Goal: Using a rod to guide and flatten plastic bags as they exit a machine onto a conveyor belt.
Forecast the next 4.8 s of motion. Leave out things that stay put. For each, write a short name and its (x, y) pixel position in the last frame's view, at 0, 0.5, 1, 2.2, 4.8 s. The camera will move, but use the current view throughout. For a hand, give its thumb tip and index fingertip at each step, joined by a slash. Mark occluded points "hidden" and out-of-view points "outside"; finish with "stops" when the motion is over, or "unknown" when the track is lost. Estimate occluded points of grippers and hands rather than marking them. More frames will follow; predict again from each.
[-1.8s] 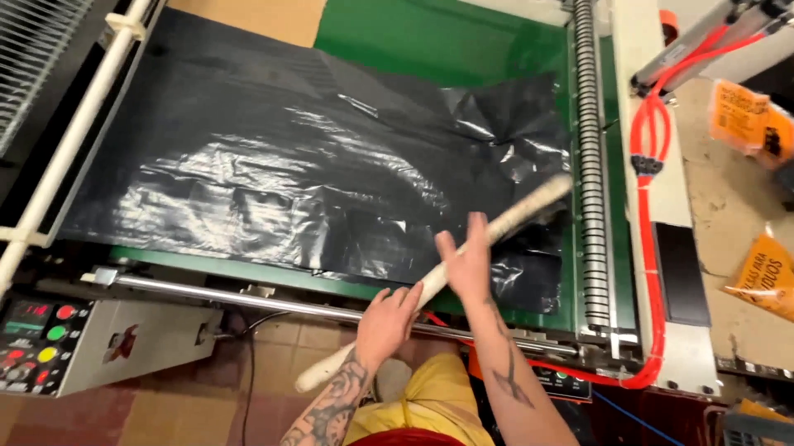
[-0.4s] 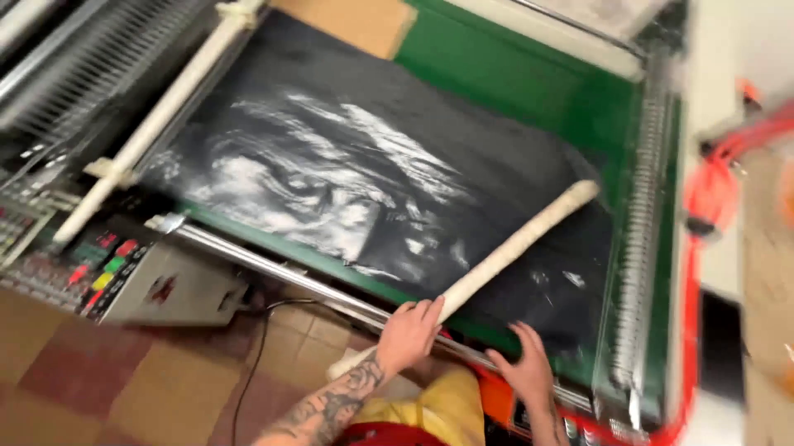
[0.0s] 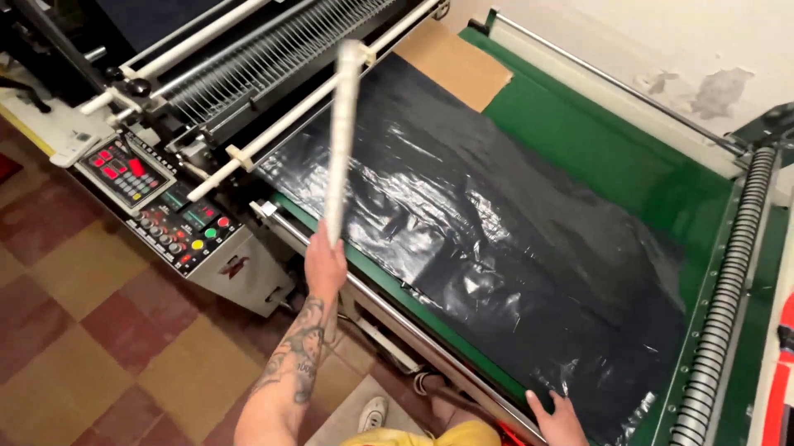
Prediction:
long white wrapped rod: (339, 186) (375, 198) (581, 376) hidden hidden
left hand: (339, 240)/(322, 219) (361, 259)/(350, 236) (536, 407)/(547, 379) (404, 281)/(392, 262) unknown
right hand: (528, 382)/(551, 395) (531, 382)/(543, 394) (540, 399)/(543, 402) (530, 388)/(538, 397) (533, 414)/(533, 443)

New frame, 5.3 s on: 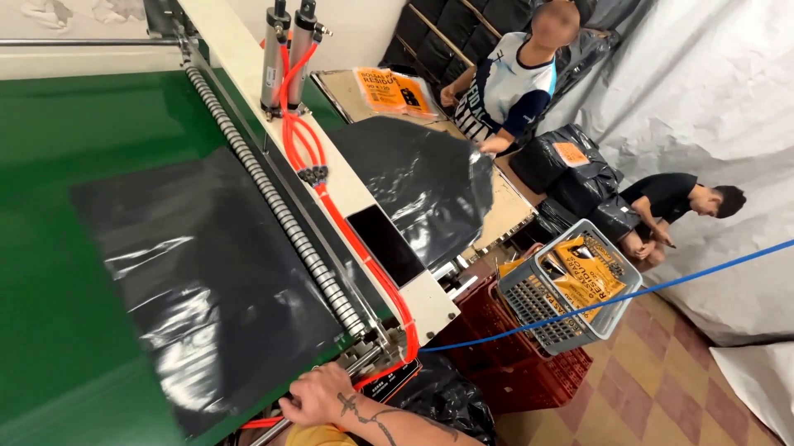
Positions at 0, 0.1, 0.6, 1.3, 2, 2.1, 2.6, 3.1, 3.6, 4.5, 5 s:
long white wrapped rod: hidden hidden outside (187, 394) outside outside outside outside outside outside outside
right hand: (284, 396)/(311, 405) (284, 398)/(312, 408) (265, 374)/(286, 374) (286, 391)/(310, 388) (276, 391)/(283, 364) (279, 414)/(280, 370) (285, 425)/(277, 377) (283, 426)/(280, 383) (278, 435)/(281, 392) (279, 431)/(266, 370) (289, 420)/(278, 363)

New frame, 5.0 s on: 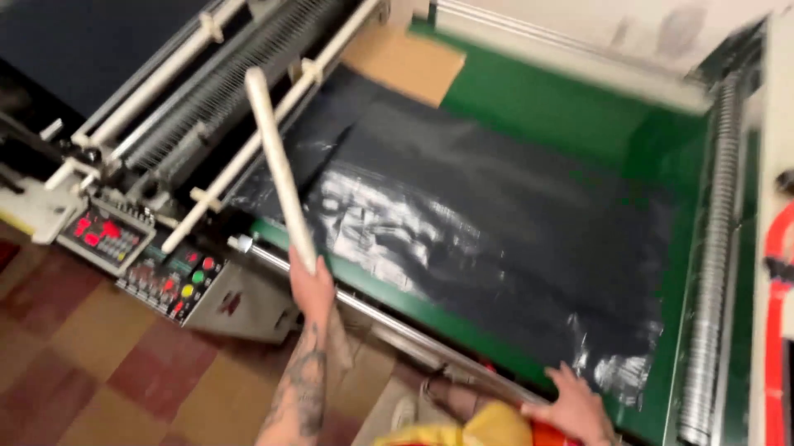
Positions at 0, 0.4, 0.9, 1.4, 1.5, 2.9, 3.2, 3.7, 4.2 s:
long white wrapped rod: (293, 213) (433, 260) (529, 326) (309, 193) (281, 204) (381, 226) (281, 205) (351, 238) (590, 356)
left hand: (320, 259)/(291, 248) (422, 311)/(410, 281) (498, 366)/(505, 328) (322, 262)/(299, 244) (308, 253)/(281, 240) (367, 289)/(354, 262) (305, 253)/(278, 239) (355, 276)/(337, 253) (562, 392)/(566, 359)
right hand: (520, 410)/(546, 369) (519, 408)/(542, 370) (522, 412)/(552, 372) (524, 409)/(545, 368) (525, 409)/(544, 370) (522, 406)/(543, 367) (523, 404)/(543, 372) (520, 407)/(539, 370) (542, 405)/(545, 384)

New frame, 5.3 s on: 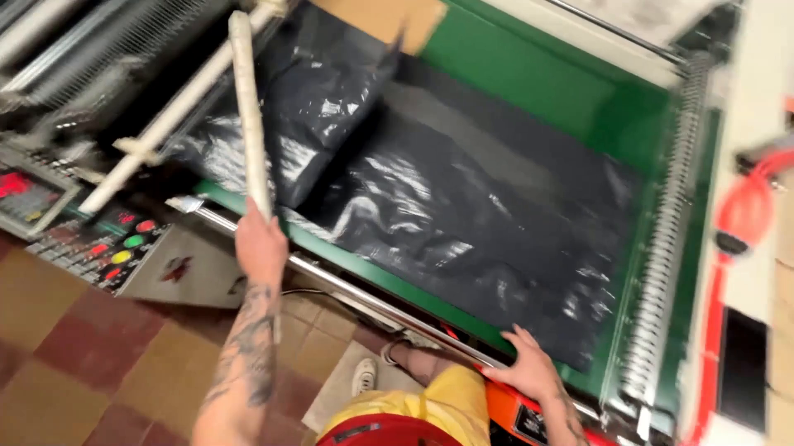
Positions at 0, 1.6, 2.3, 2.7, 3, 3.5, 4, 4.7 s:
long white wrapped rod: (257, 173) (239, 161) (493, 323) (423, 254) (289, 174) (279, 183) (506, 306) (312, 186)
left hand: (275, 219)/(246, 198) (263, 216)/(238, 196) (473, 349)/(488, 317) (391, 294)/(395, 264) (289, 236)/(269, 212) (287, 229)/(268, 204) (478, 344)/(483, 311) (303, 247)/(289, 224)
right hand: (482, 370)/(502, 333) (485, 373)/(503, 351) (479, 376)/(502, 338) (481, 374)/(503, 340) (477, 376)/(497, 343) (476, 376)/(494, 346) (479, 375)/(498, 343) (475, 373)/(497, 336)

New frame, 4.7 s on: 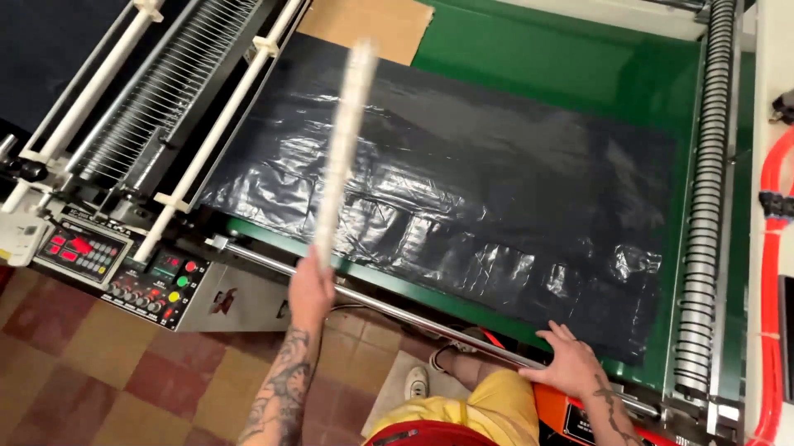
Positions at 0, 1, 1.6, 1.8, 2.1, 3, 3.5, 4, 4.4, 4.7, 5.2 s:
long white wrapped rod: (330, 208) (552, 301) (326, 209) (251, 202) (267, 206) (503, 284) (286, 196) (263, 190) (270, 190) (272, 200) (287, 206)
left hand: (330, 267)/(314, 247) (532, 344)/(530, 310) (330, 266)/(310, 244) (282, 247)/(253, 237) (287, 245)/(261, 229) (473, 328)/(475, 296) (300, 245)/(278, 227) (289, 247)/(264, 233) (294, 244)/(267, 231) (298, 249)/(269, 237) (310, 255)/(283, 242)
right hand: (517, 372)/(536, 332) (532, 377)/(545, 335) (517, 374)/(537, 332) (517, 374)/(535, 334) (518, 374)/(535, 336) (518, 373)/(543, 332) (541, 353)/(542, 336) (551, 342)/(548, 328) (522, 360)/(548, 345) (515, 364)/(552, 378) (513, 366)/(548, 378)

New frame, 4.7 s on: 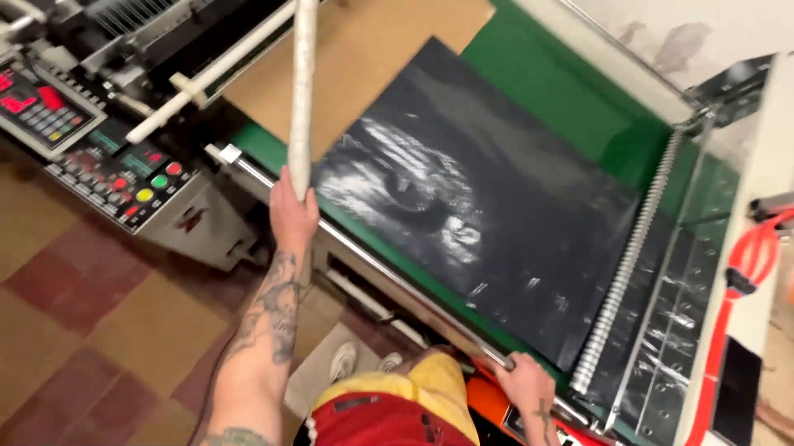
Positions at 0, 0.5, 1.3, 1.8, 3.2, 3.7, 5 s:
long white wrapped rod: (300, 130) (317, 142) (308, 159) (461, 258) (430, 205) (318, 146) hidden
left hand: (309, 190)/(283, 167) (323, 200)/(299, 177) (324, 201)/(295, 183) (447, 296)/(441, 266) (403, 258)/(397, 227) (329, 205)/(304, 183) unknown
right hand: (482, 357)/(508, 377) (477, 359)/(504, 376) (471, 358)/(493, 369) (473, 357)/(492, 361) (503, 329)/(517, 317) (500, 332)/(513, 319) (515, 335)/(510, 338)

